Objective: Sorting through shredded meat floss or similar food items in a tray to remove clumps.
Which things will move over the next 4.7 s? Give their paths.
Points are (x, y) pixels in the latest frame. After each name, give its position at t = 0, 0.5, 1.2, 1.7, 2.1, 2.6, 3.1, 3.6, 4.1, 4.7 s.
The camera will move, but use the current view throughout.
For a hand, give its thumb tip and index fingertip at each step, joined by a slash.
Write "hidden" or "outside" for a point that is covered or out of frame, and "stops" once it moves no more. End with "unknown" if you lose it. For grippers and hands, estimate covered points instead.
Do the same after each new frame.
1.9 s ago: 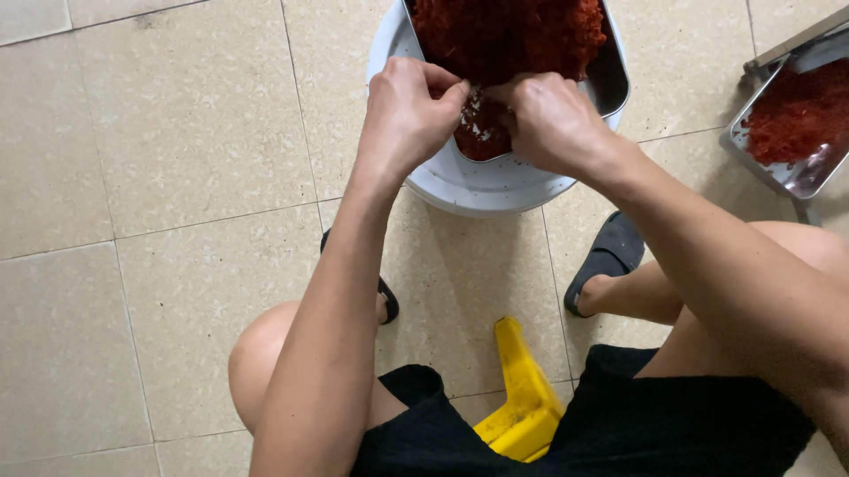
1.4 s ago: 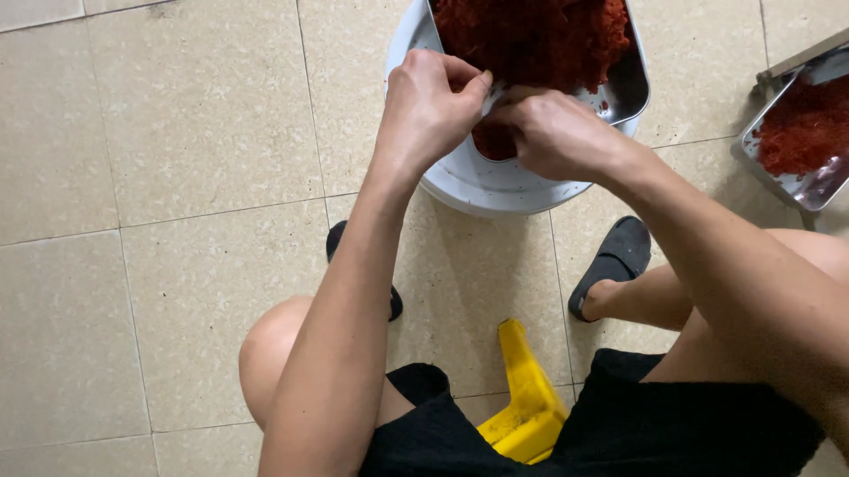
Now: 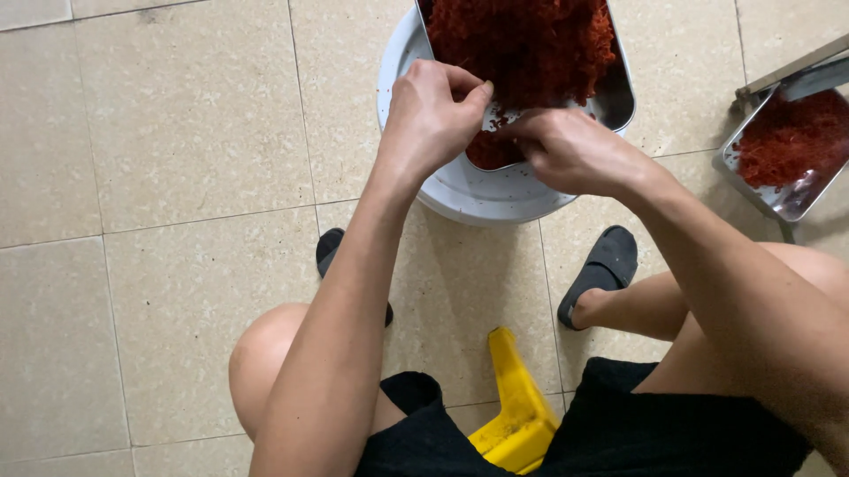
small clump of red meat floss: hidden hidden (518, 85) (517, 70) (520, 65) (518, 66) (502, 64) (524, 88) (532, 71) (517, 67)
left hand: (486, 85)/(482, 84) (488, 84)/(484, 83) (503, 88)/(502, 83) (509, 89)/(516, 89) (511, 81)/(522, 80) (510, 78)/(522, 83) (495, 74)/(507, 83) (524, 89)/(528, 86) (526, 92)/(529, 78) (511, 85)/(520, 85)
right hand: (542, 149)/(498, 124) (509, 118)/(508, 100) (533, 76)/(525, 63) (549, 70)/(536, 48) (532, 83)/(527, 70) (533, 79)/(530, 65) (528, 107)/(535, 88) (531, 78)/(532, 63) (558, 47)/(534, 76) (534, 76)/(532, 70)

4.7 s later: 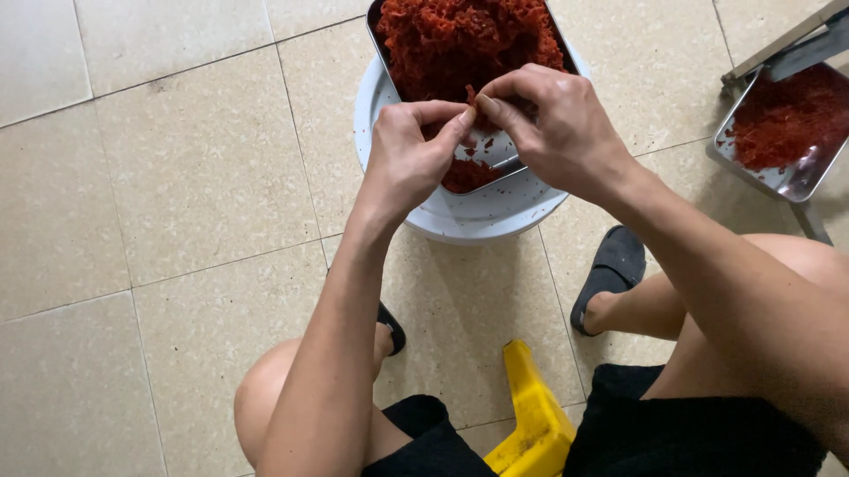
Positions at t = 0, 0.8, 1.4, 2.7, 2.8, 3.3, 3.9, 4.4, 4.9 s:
small clump of red meat floss: (471, 99) (472, 98) (475, 97) (458, 100) (446, 96) (464, 102) (477, 103) (454, 117) (475, 111)
left hand: (467, 117)/(479, 115) (460, 117)/(465, 107) (468, 117)/(467, 107) (452, 112)/(455, 100) (439, 107)/(444, 97) (453, 108)/(461, 107) (471, 115)/(481, 115) (446, 120)/(455, 112) (467, 121)/(470, 106)
right hand: (487, 107)/(487, 100) (488, 109)/(487, 98) (491, 107)/(485, 99) (486, 110)/(492, 105) (495, 104)/(500, 98) (487, 115)/(485, 98) (481, 104)/(482, 114) stops

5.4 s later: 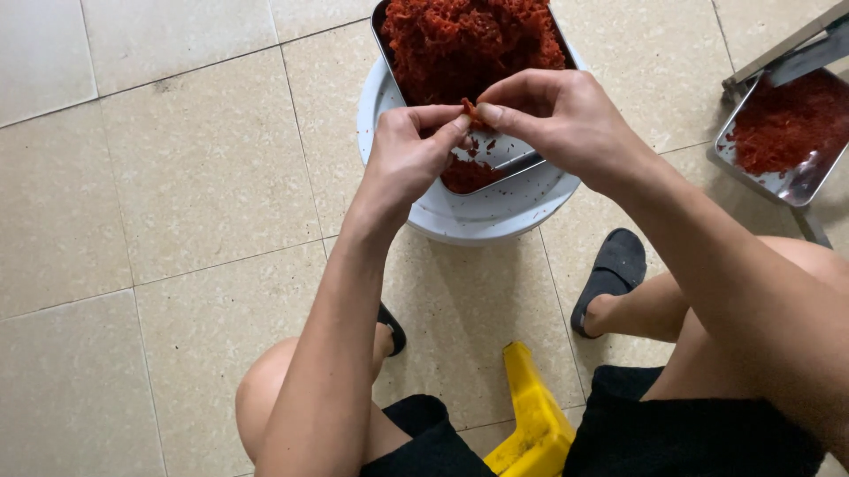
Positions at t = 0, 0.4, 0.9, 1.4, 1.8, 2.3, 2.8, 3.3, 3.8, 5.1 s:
small clump of red meat floss: (471, 113) (479, 113) (471, 106) (472, 94) (477, 86) (480, 91) (450, 91) (475, 95) (480, 95) (475, 101)
left hand: (463, 117)/(473, 111) (476, 114)/(485, 113) (465, 108)/(476, 109) (462, 100)/(477, 98) (471, 102)/(485, 103) (479, 109)/(486, 99) (444, 108)/(445, 99) (468, 104)/(477, 101) (472, 109)/(481, 106) (467, 106)/(476, 98)
right hand: (488, 117)/(485, 103) (486, 104)/(483, 113) (489, 111)/(487, 98) (494, 94)/(486, 102) (489, 98)/(488, 104) (488, 99)/(490, 104) (503, 90)/(492, 102) (501, 96)/(494, 79) (496, 95)/(493, 87) (492, 108)/(491, 100)

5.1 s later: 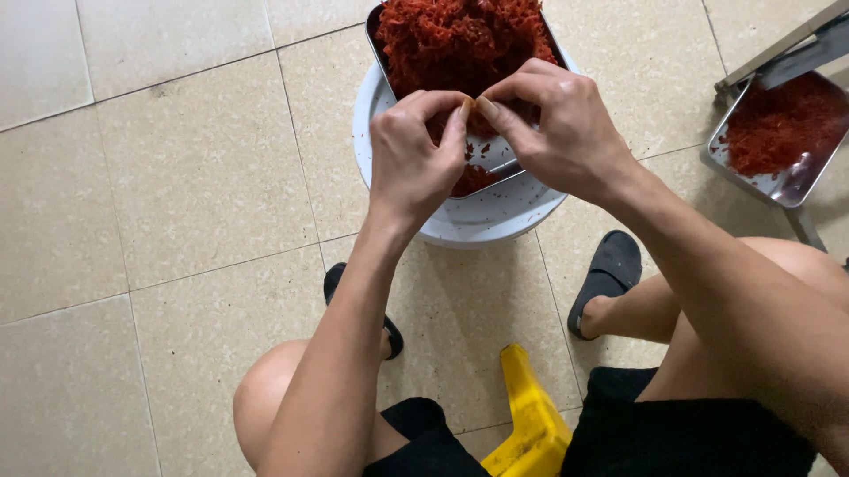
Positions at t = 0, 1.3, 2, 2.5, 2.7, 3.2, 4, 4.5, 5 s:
small clump of red meat floss: (471, 103) (467, 140) (477, 103) (482, 101) (484, 106) (475, 97) (467, 98) (478, 96) (474, 96)
left hand: (463, 109)/(472, 101) (462, 142)/(461, 137) (477, 114)/(481, 106) (480, 110)/(484, 107) (483, 114)/(487, 104) (474, 111)/(480, 102) (460, 103)/(463, 94) (477, 105)/(476, 97) (476, 104)/(470, 95)
right hand: (487, 110)/(487, 103) (499, 132)/(500, 115) (494, 107)/(494, 102) (492, 100)/(490, 107) (488, 99)/(491, 107) (487, 101)/(481, 106) (504, 84)/(490, 100) (490, 95)/(482, 105) (491, 94)/(481, 102)

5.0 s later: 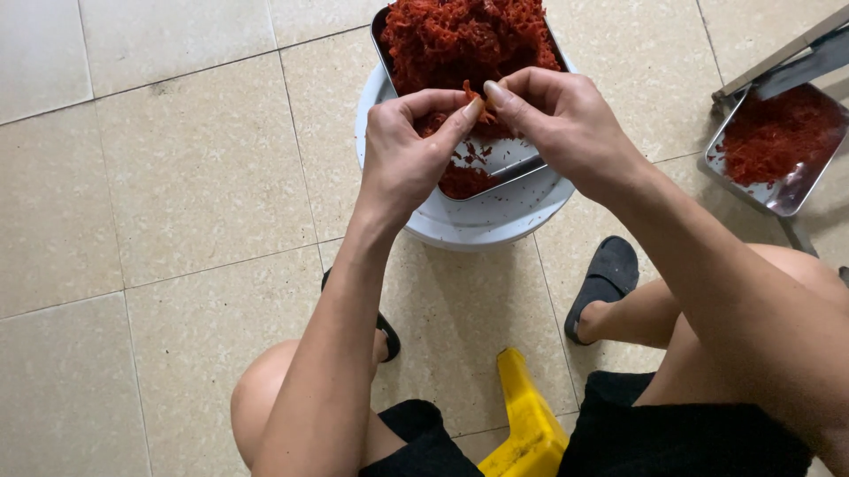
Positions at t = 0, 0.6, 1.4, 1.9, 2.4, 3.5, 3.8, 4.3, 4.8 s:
small clump of red meat floss: (476, 101) (479, 104) (454, 109) (469, 110) (476, 107) (474, 98) (481, 106) (477, 98) (483, 105)
left hand: (478, 108)/(472, 100) (479, 118)/(483, 104) (450, 112)/(446, 109) (474, 116)/(474, 112) (472, 120)/(478, 108) (474, 111)/(478, 106) (480, 114)/(482, 107) (471, 111)/(475, 103) (479, 115)/(483, 106)
right hand: (493, 99)/(482, 107) (486, 103)/(483, 108) (515, 77)/(511, 81) (496, 95)/(494, 93) (488, 105)/(483, 99) (484, 103)/(484, 102) (485, 102)/(483, 112) (492, 97)/(483, 98) (488, 103)/(486, 112)

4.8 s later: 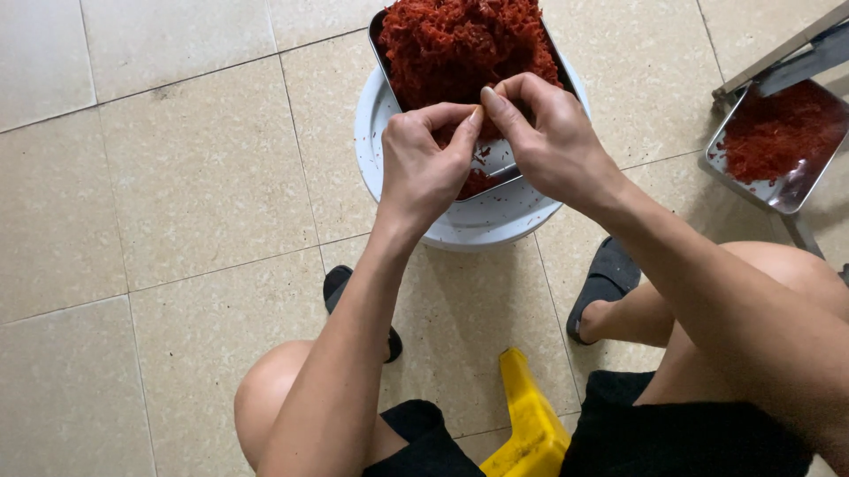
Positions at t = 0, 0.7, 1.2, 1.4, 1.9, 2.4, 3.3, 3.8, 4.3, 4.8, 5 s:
small clump of red meat floss: (482, 105) (469, 97) (480, 100) (480, 101) (462, 92) (475, 96) (472, 92) stops
left hand: (478, 115)/(482, 105) (463, 105)/(466, 100) (475, 111)/(478, 99) (475, 110)/(479, 99) (447, 104)/(453, 99) (479, 111)/(476, 106) (474, 109)/(469, 101) (467, 105)/(467, 97) (455, 95)/(463, 97) (467, 104)/(464, 92) (465, 111)/(464, 95)
right hand: (486, 103)/(485, 112) (488, 102)/(482, 92) (484, 97)/(483, 102) (482, 97)/(484, 105) (500, 89)/(487, 101) (487, 100)/(480, 106) (500, 87)/(485, 99) (484, 103)/(472, 110) (477, 111)/(462, 102) (487, 109)/(483, 102) (485, 114)/(484, 107)

